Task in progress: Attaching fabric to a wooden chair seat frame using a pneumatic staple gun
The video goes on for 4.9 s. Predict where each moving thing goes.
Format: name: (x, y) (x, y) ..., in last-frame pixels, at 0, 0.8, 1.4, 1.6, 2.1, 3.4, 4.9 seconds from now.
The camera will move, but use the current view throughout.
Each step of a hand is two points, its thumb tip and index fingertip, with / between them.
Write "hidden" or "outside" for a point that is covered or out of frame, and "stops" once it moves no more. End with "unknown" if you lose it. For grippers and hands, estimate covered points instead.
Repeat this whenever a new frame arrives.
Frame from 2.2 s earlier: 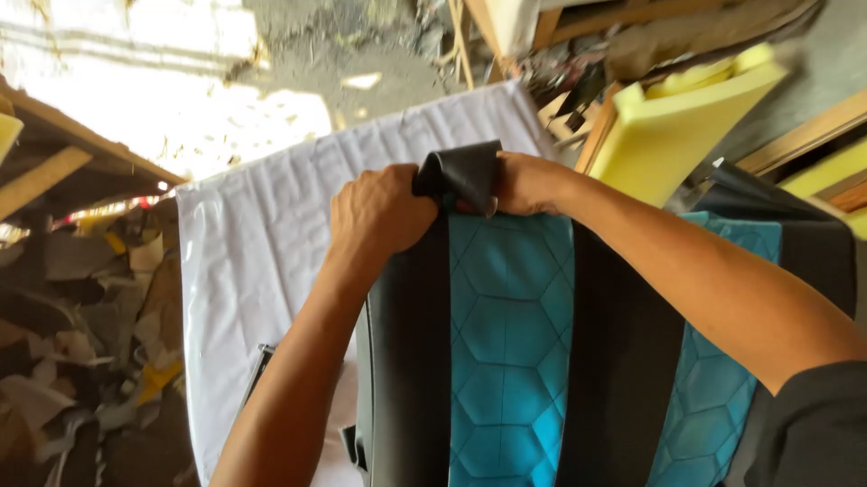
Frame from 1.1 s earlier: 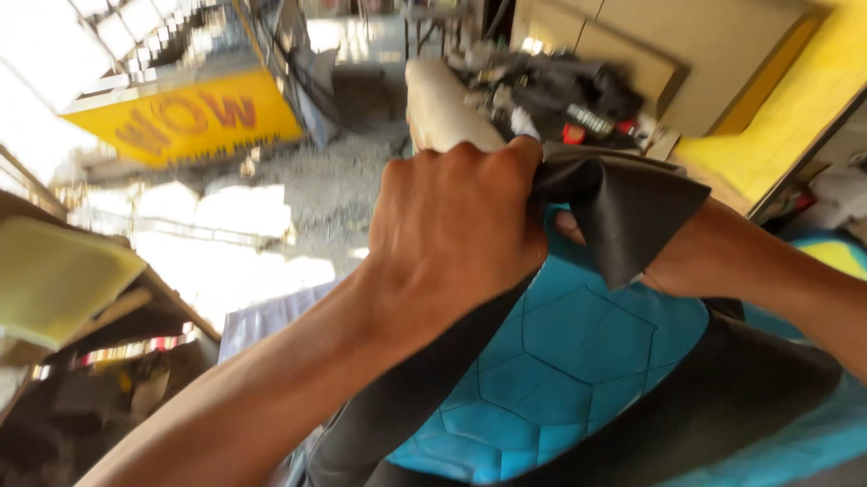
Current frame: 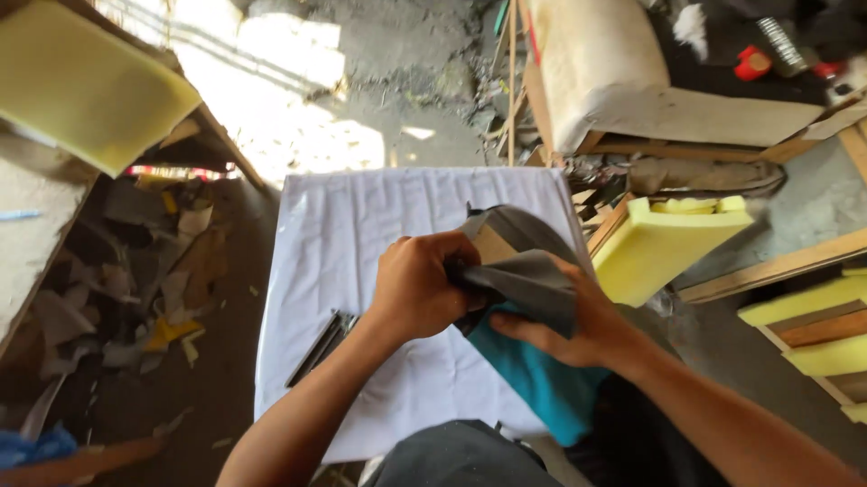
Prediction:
black and blue upholstered seat with wooden backing: (555, 352) (580, 308) (590, 317) (588, 321) (581, 326) (587, 309) (753, 346)
gray pneumatic staple gun: (325, 346) (325, 346) (348, 355) (345, 384) (413, 355) (337, 332) (365, 345)
left hand: (483, 295)/(479, 265) (413, 356)/(419, 342) (367, 387)/(343, 356) (353, 412)/(341, 392) (405, 391)/(401, 394) (348, 365)/(333, 340) (500, 213)/(497, 188)
right hand: (493, 328)/(486, 278) (448, 376)/(446, 325) (437, 339)/(440, 332) (443, 356)/(435, 349) (430, 337)/(434, 335) (473, 366)/(486, 338) outside

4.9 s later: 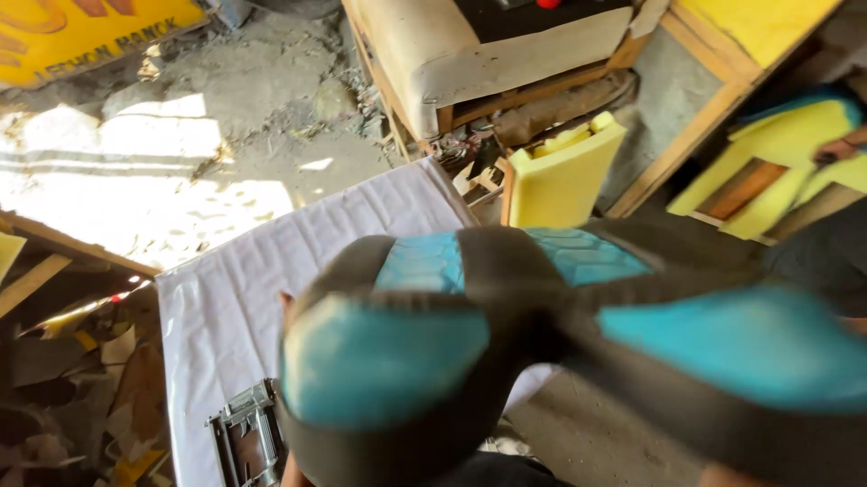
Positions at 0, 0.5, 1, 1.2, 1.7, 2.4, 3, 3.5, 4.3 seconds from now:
black and blue upholstered seat with wooden backing: (515, 311) (485, 379) (474, 310) (460, 311) (453, 327) (456, 340) (504, 308) (510, 297) (513, 273)
gray pneumatic staple gun: (249, 433) (249, 433) (249, 433) (256, 430) (247, 473) (395, 361) (463, 319) (455, 302) (455, 302)
left hand: (303, 258)/(301, 231) (347, 393)/(347, 405) (352, 334)/(333, 321) (312, 423)/(264, 427) outside/(244, 480) (399, 406)/(405, 357) (491, 305)/(487, 283) (569, 303)/(559, 299) (558, 302)/(549, 302)

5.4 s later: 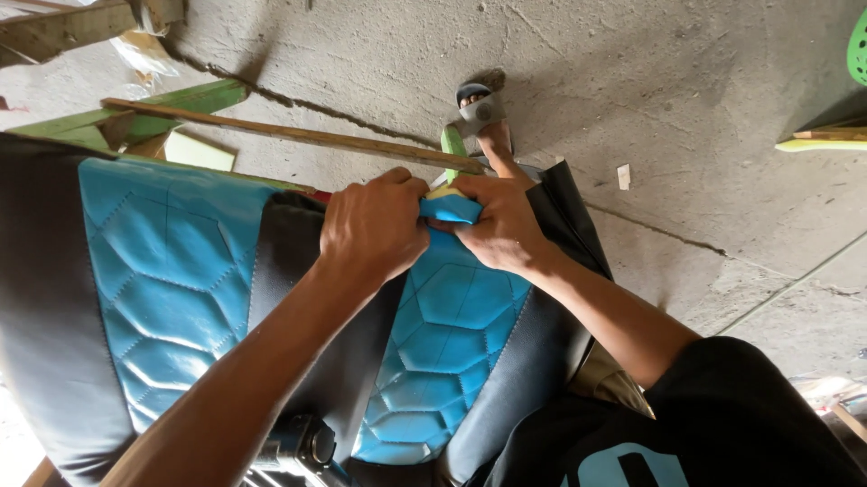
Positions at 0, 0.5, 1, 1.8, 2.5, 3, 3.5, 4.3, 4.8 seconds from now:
black and blue upholstered seat with wooden backing: (318, 372) (314, 367) (313, 348) (300, 347) (309, 359) (319, 334) (304, 317) (328, 362) (322, 381)
gray pneumatic staple gun: (298, 453) (298, 453) (298, 453) (298, 453) (298, 453) (298, 453) (298, 453) outside outside
left hand: (410, 219)/(425, 201) (417, 212)/(415, 217) (450, 230)/(424, 231) (431, 229)/(436, 217) (417, 208)/(410, 212) (406, 206)/(405, 198) (420, 226)/(379, 166) outside outside
right hand: (425, 219)/(440, 216) (427, 233)/(420, 228) (435, 219)/(450, 230) (450, 240)/(449, 231) (428, 230)/(443, 240) (413, 233)/(434, 252) (409, 243)/(423, 260) (493, 274)/(500, 277) (465, 297)/(476, 280)

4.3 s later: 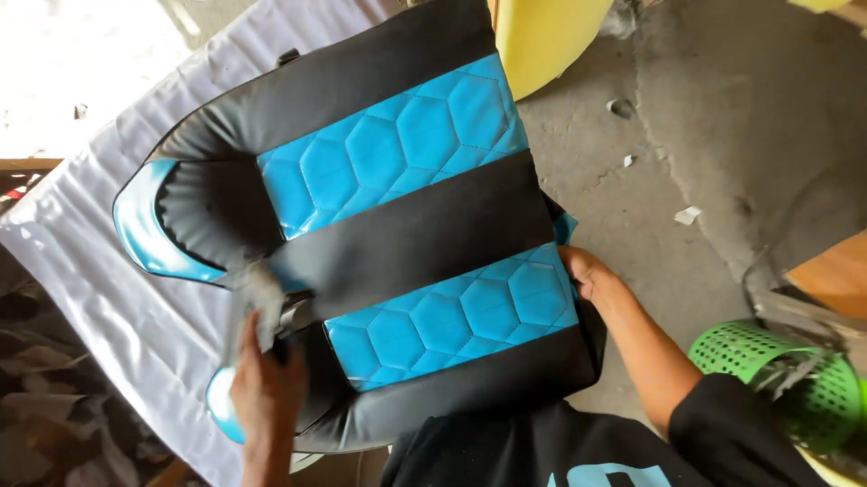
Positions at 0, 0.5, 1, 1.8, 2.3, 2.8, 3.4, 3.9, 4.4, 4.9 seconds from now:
black and blue upholstered seat with wooden backing: (373, 250) (358, 259) (389, 213) (504, 121) (520, 104) (512, 109) (503, 130) (478, 156) (474, 161) (450, 182)
gray pneumatic staple gun: (271, 322) (151, 379) hidden hidden hidden hidden hidden hidden hidden hidden
left hand: (287, 345)/(253, 313) (191, 387)/(139, 385) unknown
right hand: (546, 252)/(540, 263) (530, 248)/(526, 255) (548, 180)/(550, 192) (565, 163)/(575, 168) (577, 159)/(575, 156) (587, 157)/(585, 153) (579, 159)/(584, 153) (553, 181)/(545, 167) (539, 195)/(520, 198) (536, 196)/(518, 207)

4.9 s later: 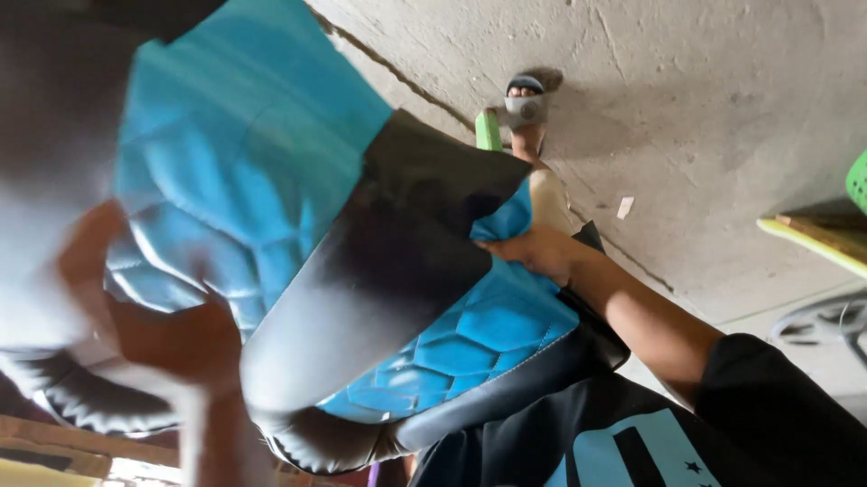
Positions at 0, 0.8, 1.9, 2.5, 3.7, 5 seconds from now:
black and blue upholstered seat with wooden backing: (345, 298) (294, 322) outside (260, 443) (288, 379) (284, 393)
gray pneumatic staple gun: hidden (254, 475) (254, 475) (254, 475) outside outside
left hand: (249, 251)/(192, 225) (216, 404)/(257, 417) outside/(253, 481) (292, 473)/(317, 425) (369, 471)/(365, 477) (364, 462)/(360, 474)
right hand: (487, 247)/(472, 247) (520, 224)/(517, 231) outside (373, 434)/(372, 436) (368, 418)/(370, 420) (369, 425)/(369, 426)

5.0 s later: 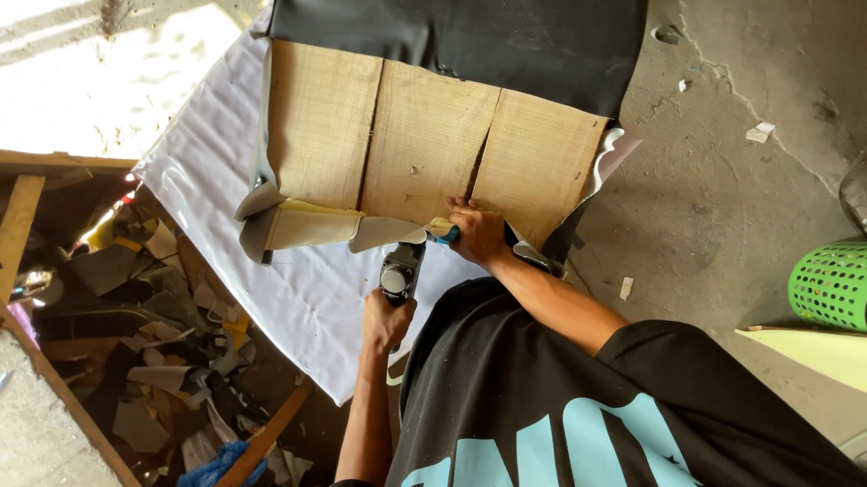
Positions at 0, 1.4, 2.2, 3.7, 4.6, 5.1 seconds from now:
black and blue upholstered seat with wooden backing: (440, 95) (440, 95) (442, 92) (438, 88) (461, 111) (418, 206)
gray pneumatic staple gun: (400, 275) (426, 290) (477, 268) (334, 365) (326, 350) (326, 350)
left hand: (410, 303)/(401, 315) (432, 316)/(423, 317) (478, 301)/(466, 304) (377, 357)/(343, 345) (291, 215)/(290, 199) (207, 334)/(202, 310)
right hand: (449, 228)/(450, 226) (466, 235)/(465, 219) (470, 218)/(470, 217) (482, 214)/(490, 184) (581, 215)/(584, 210) unknown

